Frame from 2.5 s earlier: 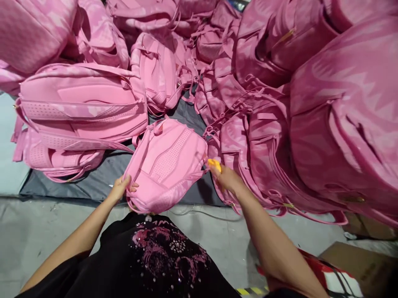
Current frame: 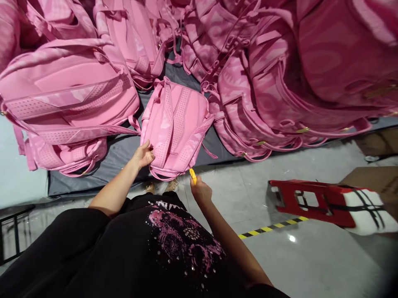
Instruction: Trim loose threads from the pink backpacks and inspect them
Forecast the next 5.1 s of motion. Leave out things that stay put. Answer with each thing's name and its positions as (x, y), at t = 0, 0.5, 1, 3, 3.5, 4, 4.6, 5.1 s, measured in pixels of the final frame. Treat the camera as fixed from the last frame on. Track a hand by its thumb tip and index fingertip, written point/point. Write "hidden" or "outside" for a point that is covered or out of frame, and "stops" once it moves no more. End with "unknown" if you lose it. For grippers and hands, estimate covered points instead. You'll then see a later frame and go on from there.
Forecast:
small pink backpack with red inner label: (174, 128) (176, 127) (177, 128) (207, 138) (196, 126) (188, 130) (193, 122) (190, 130)
yellow-handled thread trimming tool: (193, 176) (200, 178) hidden hidden (206, 153) (204, 155) (202, 157) (224, 172)
left hand: (150, 142)/(154, 146) (149, 138)/(156, 142) (158, 141)/(162, 145) (198, 146)/(209, 145) (194, 110)/(186, 117) (185, 105)/(178, 116) (194, 109)/(185, 117) (192, 111)/(184, 119)

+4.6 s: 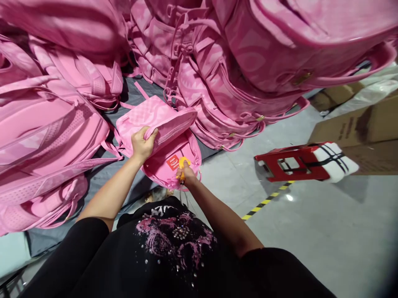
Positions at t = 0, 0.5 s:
yellow-handled thread trimming tool: (183, 166) (206, 176)
right hand: (181, 160)/(180, 171) (204, 177)/(212, 181)

